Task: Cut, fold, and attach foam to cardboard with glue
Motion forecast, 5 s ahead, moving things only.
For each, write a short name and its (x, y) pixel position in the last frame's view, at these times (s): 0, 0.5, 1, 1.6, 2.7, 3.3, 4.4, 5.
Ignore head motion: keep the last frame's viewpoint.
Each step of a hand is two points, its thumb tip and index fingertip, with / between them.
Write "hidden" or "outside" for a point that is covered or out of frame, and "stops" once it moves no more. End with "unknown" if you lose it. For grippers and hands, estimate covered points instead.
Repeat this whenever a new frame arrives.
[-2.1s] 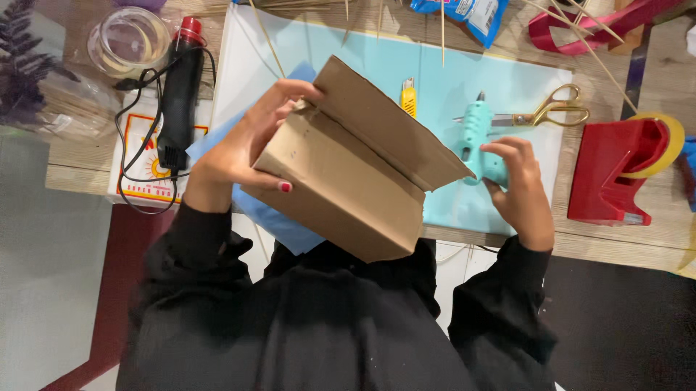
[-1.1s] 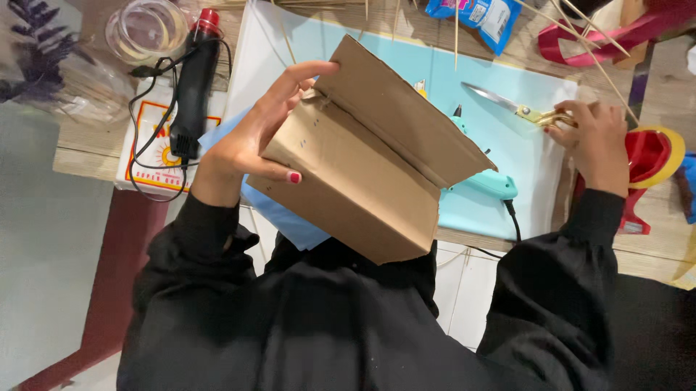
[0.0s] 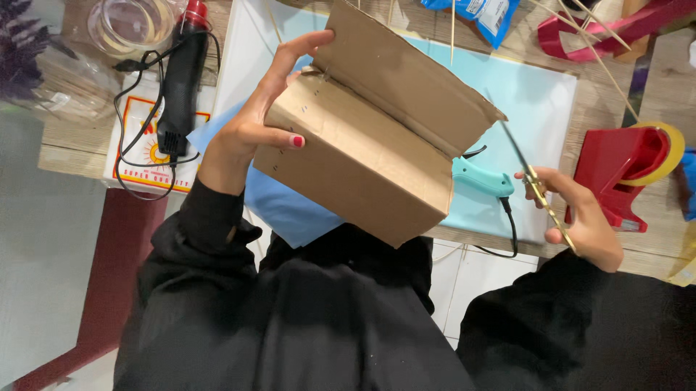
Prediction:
cardboard box with white foam core: (359, 155) (367, 161) (376, 162) (380, 164) (378, 168) (373, 167) (373, 173) (378, 179)
gold-handled scissors: (532, 179) (496, 185) (502, 184) (503, 185) (494, 180) (490, 176) (478, 176) (470, 167)
left hand: (300, 147)/(329, 43) (321, 145)/(354, 45) (322, 141)/(356, 40) (331, 157)/(360, 48) (334, 168)/(364, 52) (325, 172)/(358, 53) (332, 180)/(364, 63) (341, 185)/(374, 71)
right hand: (554, 244)/(526, 185) (526, 238)/(498, 188) (540, 238)/(499, 187) (529, 240)/(510, 191) (512, 214)/(507, 196) (509, 216)/(509, 185) (497, 210)/(494, 190) (492, 207)/(492, 193)

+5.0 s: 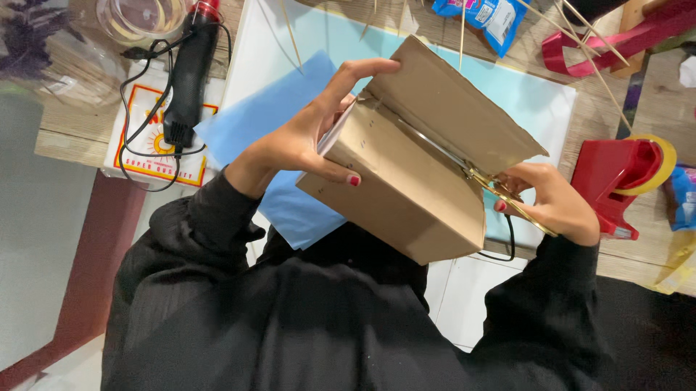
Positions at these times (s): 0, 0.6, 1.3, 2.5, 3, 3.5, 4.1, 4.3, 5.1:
cardboard box with white foam core: (394, 179) (396, 179) (401, 177) (411, 187) (404, 187) (396, 193) (412, 224) (412, 225) (413, 236)
gold-handled scissors: (473, 173) (473, 173) (469, 165) (466, 160) (461, 164) (467, 172) (473, 187) (476, 189) (469, 187)
left hand: (359, 183)/(394, 74) (360, 189)/(395, 74) (369, 190)/(401, 75) (369, 198)/(403, 87) (365, 197)/(402, 87) (342, 193)/(391, 76) (362, 225)/(415, 99) (362, 225)/(414, 99) (352, 224)/(410, 97)
right hand: (493, 212)/(493, 198) (494, 209)/(505, 195) (489, 201)/(504, 188) (488, 190)/(507, 181) (484, 201)/(499, 191) (493, 211)/(512, 178) (499, 200)/(501, 167) (518, 180)/(510, 159) (496, 212)/(497, 177)

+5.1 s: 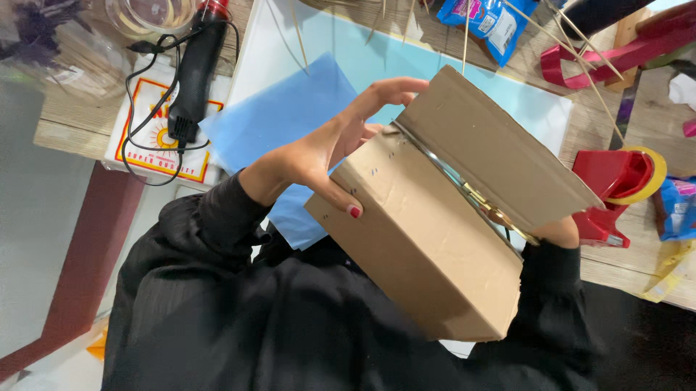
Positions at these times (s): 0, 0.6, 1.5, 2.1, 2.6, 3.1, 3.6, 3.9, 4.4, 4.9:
cardboard box with white foam core: (420, 234) (401, 191) (429, 148) (422, 156) (421, 159) (420, 159) (443, 149) (431, 144) (446, 164) (437, 168)
gold-handled scissors: (470, 190) (551, 211) (524, 110) stops
flat cardboard strip: hidden (507, 131) (503, 103) (493, 92) stops
left hand: (360, 219)/(420, 98) (358, 182)/(390, 44) (436, 201)/(473, 89) (415, 199)/(501, 130) (414, 201)/(495, 131) (411, 206)/(501, 135) (383, 252)/(419, 51) (404, 206)/(429, 114) (386, 157)/(452, 121) (407, 178)/(442, 148)
right hand: (492, 217)/(495, 182) (513, 192)/(514, 162) (545, 166)/(532, 134) (478, 142)/(485, 150) (494, 136)/(486, 156) (509, 127)/(512, 85) (438, 223)/(511, 114) (403, 218)/(493, 114) (456, 179)/(509, 127) (501, 153)/(504, 146)

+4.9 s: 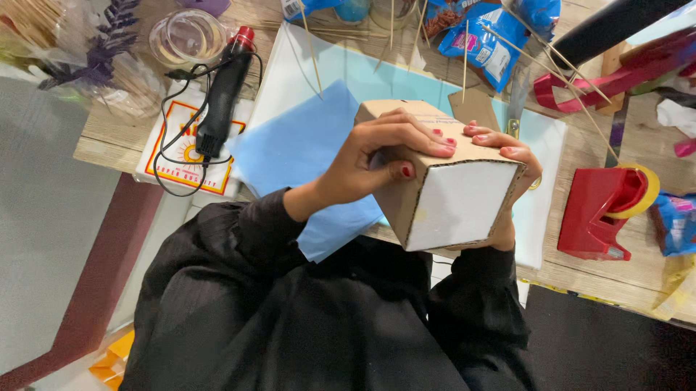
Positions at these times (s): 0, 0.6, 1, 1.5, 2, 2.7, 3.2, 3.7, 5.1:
cardboard box with white foam core: (444, 179) (448, 179) (436, 172) (430, 174) (405, 152) (412, 116) (409, 116) (400, 116) (390, 105)
left hand: (419, 182)/(448, 158) (394, 196)/(449, 138) (398, 253)/(421, 123) (393, 244)/(430, 98) (378, 223)/(360, 86) (396, 202)/(366, 81) (392, 182)/(373, 81) (374, 172)/(373, 66) (389, 100)/(356, 41)
right hand: (502, 168)/(505, 161) (510, 166)/(514, 162) (465, 258)/(507, 157) (474, 173)/(489, 164) (430, 222)/(469, 167) (435, 170)/(474, 118) (430, 170)/(462, 132) (428, 173)/(455, 140) (418, 137)/(424, 126)

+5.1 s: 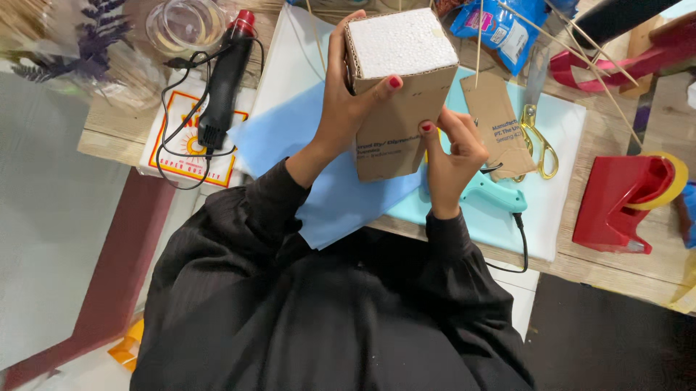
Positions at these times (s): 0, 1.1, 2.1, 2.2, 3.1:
cardboard box with white foam core: (398, 92) (431, 96) (438, 95) (436, 97) (427, 120)
left hand: (397, 87)/(362, 23) (430, 162)/(392, 45) (428, 167)/(423, 64) (430, 160)/(425, 74) (407, 169)/(402, 79)
right hand: (428, 126)/(435, 114) (431, 154)/(447, 140) (420, 150)/(487, 87) (416, 148)/(460, 100) (432, 175)/(494, 111)

